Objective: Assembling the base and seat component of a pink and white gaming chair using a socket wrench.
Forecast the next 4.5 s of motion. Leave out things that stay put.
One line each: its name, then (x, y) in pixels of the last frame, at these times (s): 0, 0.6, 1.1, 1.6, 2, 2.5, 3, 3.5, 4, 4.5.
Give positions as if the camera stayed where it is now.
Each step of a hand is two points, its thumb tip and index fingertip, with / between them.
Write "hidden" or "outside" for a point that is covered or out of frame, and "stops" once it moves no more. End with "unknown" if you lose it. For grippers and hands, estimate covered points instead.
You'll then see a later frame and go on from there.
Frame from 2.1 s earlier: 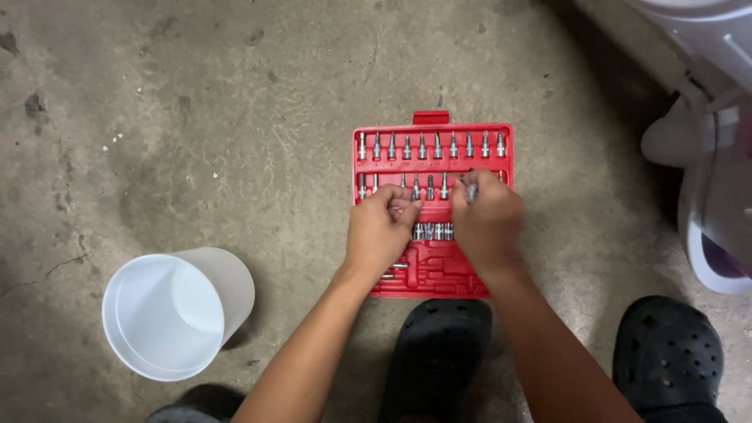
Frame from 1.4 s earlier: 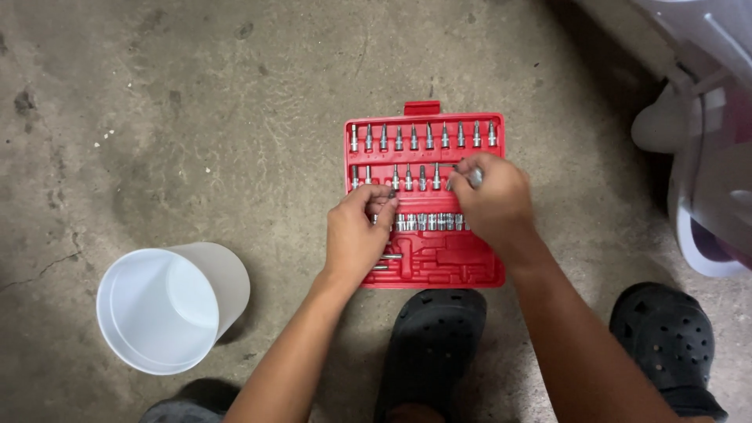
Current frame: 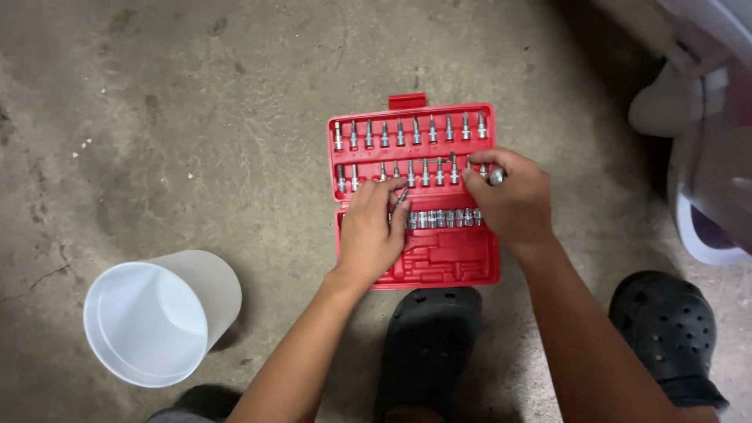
ratchet wrench with red and black handle: (497, 176) (518, 203) (402, 280) (424, 255) (424, 252) (419, 246) (430, 247) (435, 231) (433, 179) (428, 174)
chrome bit socket: (402, 196) (299, 178) (306, 225) (310, 224) hidden hidden hidden hidden hidden hidden
chrome bit socket: (425, 174) (425, 174) (425, 174) (425, 174) (425, 174) (425, 174) (425, 174) (425, 174) (425, 174) (409, 171)
left hand: (405, 205)/(403, 182) (299, 178)/(299, 167) (311, 232)/(312, 210) (315, 233)/(314, 209) (321, 245)/(337, 237) (356, 245)/(346, 248) (349, 244)/(340, 243) (347, 229)/(340, 221) (349, 227)/(342, 217) (352, 225)/(345, 220)
right hand: (471, 171)/(475, 162) (490, 197)/(491, 188) (381, 280)/(377, 240) (404, 261)/(404, 236) (406, 262)/(402, 240) (397, 254)/(399, 235) (410, 246)/(414, 230) (414, 229)/(420, 189) (412, 177)/(423, 174) (410, 168)/(419, 170)

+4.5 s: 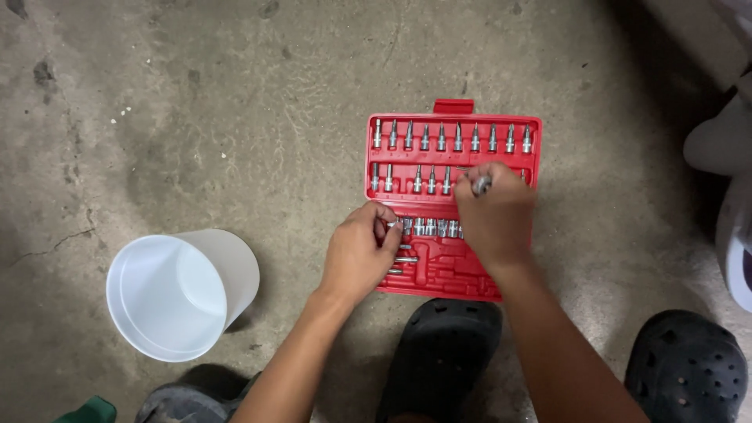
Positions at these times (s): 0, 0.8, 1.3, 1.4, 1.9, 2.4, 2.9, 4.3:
ratchet wrench with red and black handle: (482, 184) (661, 336) outside hidden hidden hidden hidden hidden
chrome bit socket: (463, 180) outside hidden hidden hidden hidden hidden hidden
left hand: (396, 228)/(389, 222) (541, 202)/(537, 196) unknown
right hand: (463, 177)/(472, 180) (616, 303)/(620, 282) outside unknown

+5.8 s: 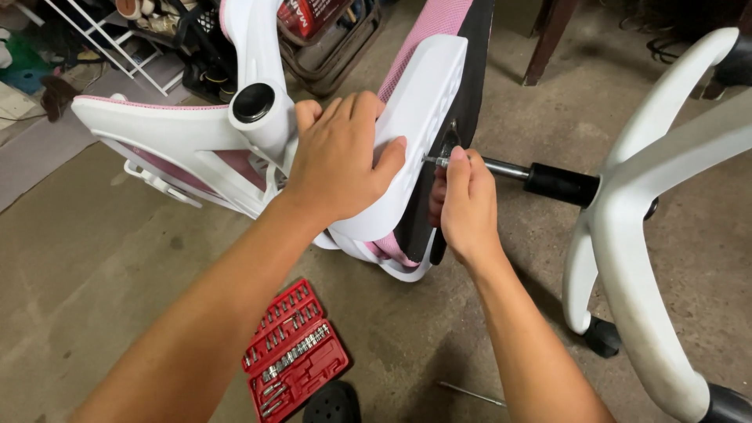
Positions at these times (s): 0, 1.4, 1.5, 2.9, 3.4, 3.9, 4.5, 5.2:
ratchet wrench with red and black handle: (441, 217) (462, 206) (491, 206) (437, 232) (438, 210) (435, 229) (439, 232) (439, 234)
chrome bit socket: (436, 161) (455, 159) (497, 154) (427, 210) stops
left hand: (399, 147)/(379, 120) (396, 145)/(380, 104) (393, 144)/(384, 108) (381, 222)/(362, 225) (385, 223)/(367, 227) (379, 222)/(360, 228) (367, 191)/(344, 209) (380, 200)/(357, 217)
right hand: (461, 151)/(444, 176) (479, 152)/(462, 174) (525, 148)/(498, 173) (444, 209)/(436, 211) (441, 201)/(436, 205) stops

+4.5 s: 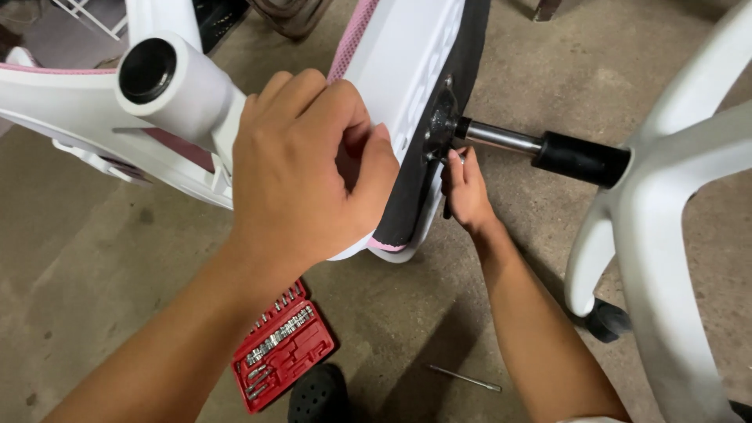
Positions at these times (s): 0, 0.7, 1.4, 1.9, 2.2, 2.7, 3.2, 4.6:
chrome bit socket: (438, 159) (438, 157) (440, 158) (441, 159) (442, 159) (444, 155) (441, 151) (444, 135)
left hand: (378, 133)/(347, 158) (396, 146)/(364, 170) (394, 144)/(365, 170) (398, 149)/(367, 175) (395, 145)/(364, 171) (396, 146)/(365, 174) (396, 137)/(364, 164) (394, 144)/(362, 168)
right hand: (453, 151)/(450, 159) (452, 148)/(446, 157) (455, 147)/(447, 159) (455, 147)/(449, 160) (456, 151)/(450, 164) (457, 146)/(452, 153) (456, 140)/(450, 151) (463, 126)/(454, 139)

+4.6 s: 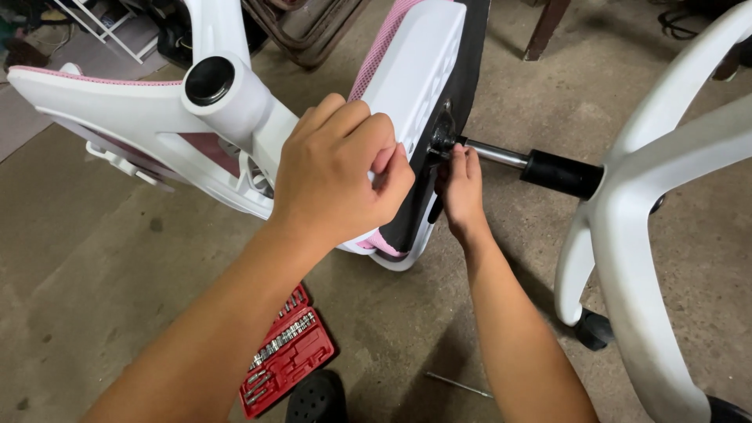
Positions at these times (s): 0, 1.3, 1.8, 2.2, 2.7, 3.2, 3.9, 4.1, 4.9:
ratchet wrench with red and black handle: (442, 186) (466, 157) (469, 159) (459, 159) (456, 162) (455, 160) (424, 230) (392, 260) (383, 271)
chrome bit socket: hidden hidden hidden hidden hidden hidden hidden (303, 241) (280, 238)
chrome bit socket: (439, 153) (462, 114) (464, 117) (455, 119) (451, 120) (453, 115) (412, 198) (360, 223) (343, 241)
left hand: (398, 149)/(372, 167) (399, 160)/(375, 178) (401, 161)/(379, 178) (398, 160)/(376, 179) (396, 160)/(374, 178) (392, 160)/(371, 179) (380, 227)/(375, 183) (353, 242)/(346, 210) (329, 242)/(320, 250)
right hand: (456, 145)/(448, 156) (476, 104)/(466, 109) (478, 108)/(464, 109) (469, 102)/(460, 115) (464, 104)/(449, 122) (471, 105)/(451, 123) (484, 182)/(416, 148) (415, 224)/(378, 176) (374, 253)/(354, 229)

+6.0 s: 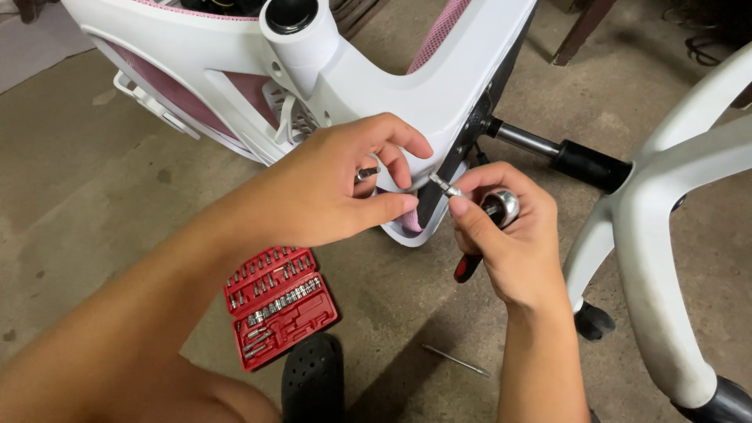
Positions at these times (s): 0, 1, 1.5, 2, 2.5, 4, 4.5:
chrome bit socket: (365, 174) (393, 182) (404, 182) (403, 185) (403, 186) (393, 226) (385, 224)
chrome bit socket: (445, 186) (444, 184) (450, 190) (460, 189) (447, 197) (441, 223) (435, 219)
left hand: (409, 208)/(427, 162) (411, 198)/(423, 152) (414, 194)/(427, 154) (419, 206)/(417, 184) (431, 206)/(426, 195) (422, 210)/(428, 196) (413, 192)/(419, 204)
right hand: (452, 201)/(457, 196) (448, 199)/(459, 187) (464, 193)/(472, 182) (477, 193)/(487, 185) (464, 205)/(472, 196) (433, 243)/(448, 196) (427, 245)/(443, 188)

